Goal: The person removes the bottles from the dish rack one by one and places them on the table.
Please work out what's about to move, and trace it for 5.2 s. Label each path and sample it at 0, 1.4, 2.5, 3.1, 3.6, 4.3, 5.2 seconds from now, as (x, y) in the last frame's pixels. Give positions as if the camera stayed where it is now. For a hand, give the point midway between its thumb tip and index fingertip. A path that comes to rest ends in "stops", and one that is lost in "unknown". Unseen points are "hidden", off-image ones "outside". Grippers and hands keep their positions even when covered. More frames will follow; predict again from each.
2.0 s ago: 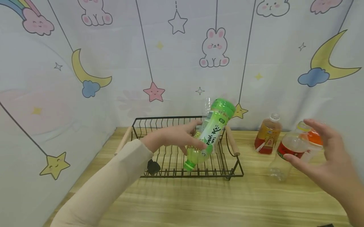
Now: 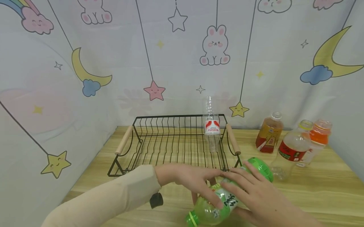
green plastic tea bottle: (230, 194) (341, 141) hidden (355, 161) (352, 163) (355, 166) (348, 168)
left hand: (222, 187) (209, 115) (201, 117) (205, 122) stops
right hand: (219, 195) (328, 138) (362, 151) (356, 165) (353, 167) (356, 164) unknown

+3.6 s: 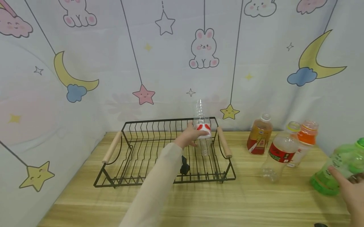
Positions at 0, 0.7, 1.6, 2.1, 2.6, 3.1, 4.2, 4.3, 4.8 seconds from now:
green plastic tea bottle: (340, 168) (344, 172) (338, 175) stops
clear water bottle with red and white label: (203, 129) (203, 126) (199, 126) (205, 162) (216, 193) (220, 202) (255, 186) (258, 187) (304, 178)
left hand: (196, 127) (197, 124) (195, 125) (199, 159) (206, 191) (210, 202) (195, 164) (192, 163) (182, 162)

